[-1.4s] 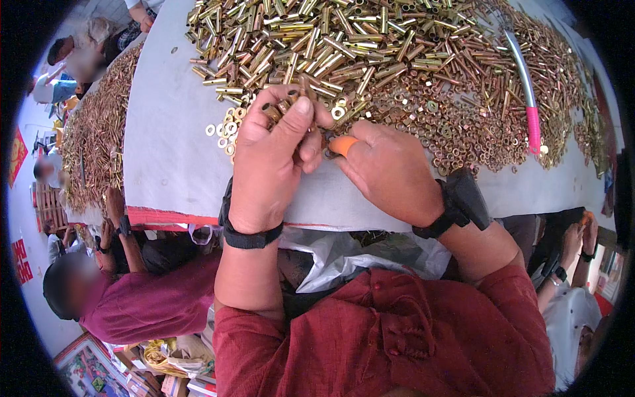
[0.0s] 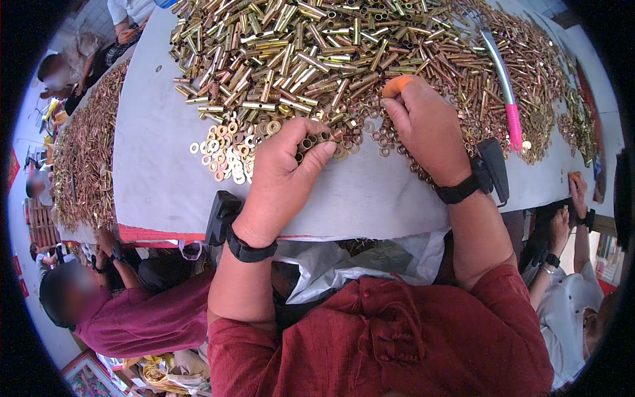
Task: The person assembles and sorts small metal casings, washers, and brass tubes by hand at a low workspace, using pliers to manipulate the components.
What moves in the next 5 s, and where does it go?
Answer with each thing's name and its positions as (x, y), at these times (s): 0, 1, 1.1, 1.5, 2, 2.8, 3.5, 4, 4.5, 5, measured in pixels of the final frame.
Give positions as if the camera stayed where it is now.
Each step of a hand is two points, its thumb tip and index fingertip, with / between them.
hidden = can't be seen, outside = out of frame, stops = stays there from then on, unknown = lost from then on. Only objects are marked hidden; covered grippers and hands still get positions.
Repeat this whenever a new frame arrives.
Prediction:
bunch of brass tubes: (312, 144) (318, 152) (318, 152) (316, 153) (319, 156) (314, 149) (303, 142) (299, 149) (308, 158) (337, 177)
brass sleeve anchor bolt: (337, 136) (343, 146) (343, 146) (340, 153) (344, 151) (342, 145) (332, 137) (330, 141) (337, 154) (354, 210)
small brass nut: hidden (350, 147) (350, 147) (349, 148) (348, 150) hidden hidden hidden hidden (364, 216)
left hand: (330, 146)/(323, 137) (336, 157)/(329, 146) (336, 157)/(329, 146) (334, 159)/(325, 146) (336, 164)/(327, 151) (335, 155)/(328, 146) (321, 143)/(316, 137) (320, 148)/(314, 144) (331, 166)/(323, 162) (349, 180)/(347, 169)
right hand: (386, 104)/(392, 96) (354, 147)/(350, 134) (353, 149)/(349, 136) (352, 155)/(345, 140) (353, 159)/(346, 140) (354, 130)/(346, 129) (355, 130)/(341, 128) (369, 120)/(360, 110) (351, 159)/(342, 142) (445, 110)/(442, 97)

